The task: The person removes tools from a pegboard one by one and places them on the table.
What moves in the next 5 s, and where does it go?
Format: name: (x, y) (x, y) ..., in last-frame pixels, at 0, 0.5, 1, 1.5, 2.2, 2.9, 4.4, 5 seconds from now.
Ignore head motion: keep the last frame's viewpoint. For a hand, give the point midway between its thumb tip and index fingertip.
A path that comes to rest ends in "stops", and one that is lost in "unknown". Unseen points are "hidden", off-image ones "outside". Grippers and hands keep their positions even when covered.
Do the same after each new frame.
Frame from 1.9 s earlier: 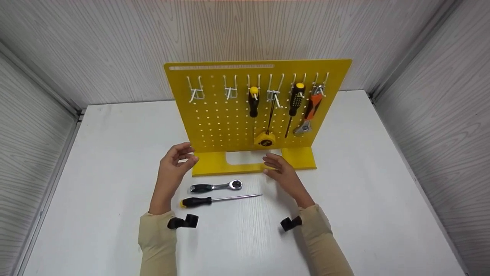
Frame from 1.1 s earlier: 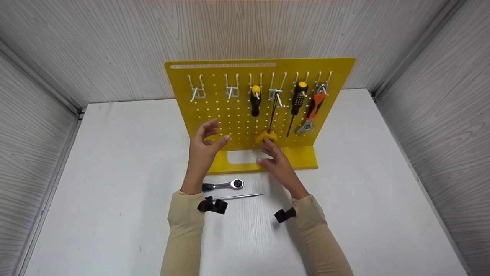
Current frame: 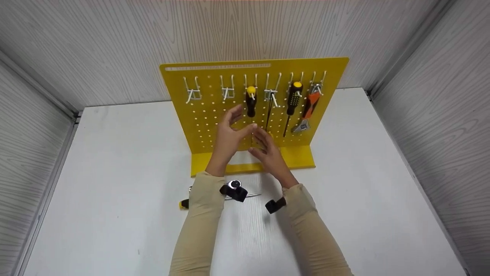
long screwdriver with black and yellow handle: (251, 117) (251, 117) (251, 116) (251, 117) (250, 120) (252, 122) (257, 130) (256, 136)
left hand: (247, 111) (249, 107) (249, 104) (249, 104) (248, 107) (250, 108) (254, 116) (251, 120)
right hand: (250, 134) (247, 132) (245, 134) (244, 140) (244, 152) (244, 160) (251, 168) (255, 170)

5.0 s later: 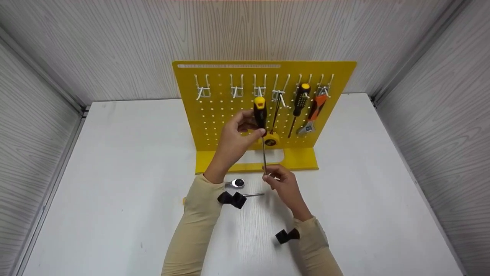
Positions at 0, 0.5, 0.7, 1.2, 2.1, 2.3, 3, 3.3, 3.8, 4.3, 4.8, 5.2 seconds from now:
long screwdriver with black and yellow handle: (263, 135) (248, 145) (243, 149) (235, 160) (223, 187) (222, 192) (218, 203) (218, 207) stops
left hand: (258, 119) (239, 127) (231, 133) (216, 149) (199, 185) (197, 192) (192, 204) (192, 208) (192, 211) stops
right hand: (259, 169) (265, 171) (267, 172) (270, 174) (265, 185) (264, 187) (259, 195) (259, 198) stops

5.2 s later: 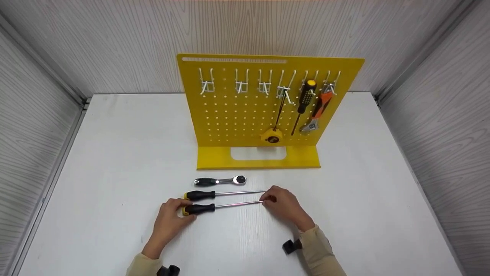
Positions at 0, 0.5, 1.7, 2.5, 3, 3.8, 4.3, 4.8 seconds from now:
long screwdriver with black and yellow handle: (220, 206) (234, 193) stops
left hand: (190, 207) (187, 205) (191, 166) (222, 136) (251, 120) (277, 111) (281, 108) (282, 110)
right hand: (259, 198) (262, 192) (285, 157) (281, 147) (278, 144) (277, 137) stops

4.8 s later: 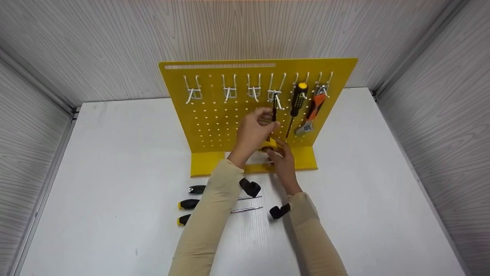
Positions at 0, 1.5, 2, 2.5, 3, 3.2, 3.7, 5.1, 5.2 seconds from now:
yellow tape measure with black strap: (269, 145) (283, 154) (289, 156) (294, 159) (298, 163) (299, 164) (303, 167) (313, 177) (315, 177)
left hand: (275, 114) (282, 122) (277, 128) (272, 134) (271, 141) (270, 143) (265, 152) (263, 173) (262, 173)
right hand: (268, 140) (278, 149) (291, 149) (295, 154) (297, 158) (299, 158) (302, 162) (313, 173) (314, 174)

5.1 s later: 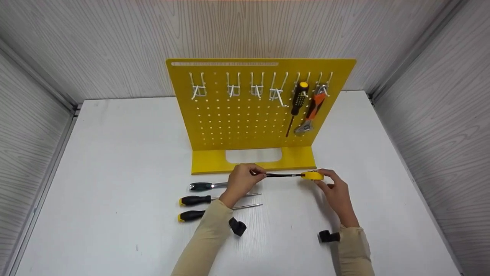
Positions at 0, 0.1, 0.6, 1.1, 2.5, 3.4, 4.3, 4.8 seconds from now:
left hand: (263, 171) (263, 171) (261, 172) (259, 173) (259, 175) (258, 175) (258, 161) (264, 148)
right hand: (312, 172) (313, 173) (316, 174) (316, 174) (314, 183) (315, 180) (319, 170) (317, 160)

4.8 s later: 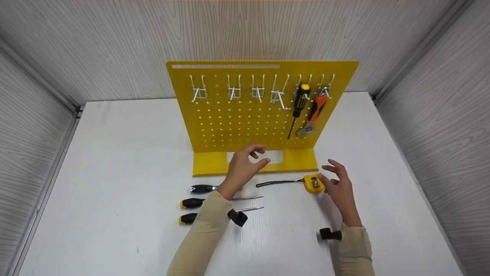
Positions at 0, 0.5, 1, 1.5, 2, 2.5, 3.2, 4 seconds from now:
left hand: (265, 151) (282, 134) (290, 117) (296, 108) stops
right hand: (319, 163) (306, 153) (294, 146) (289, 139) (285, 139) (283, 138) (290, 141) (291, 142)

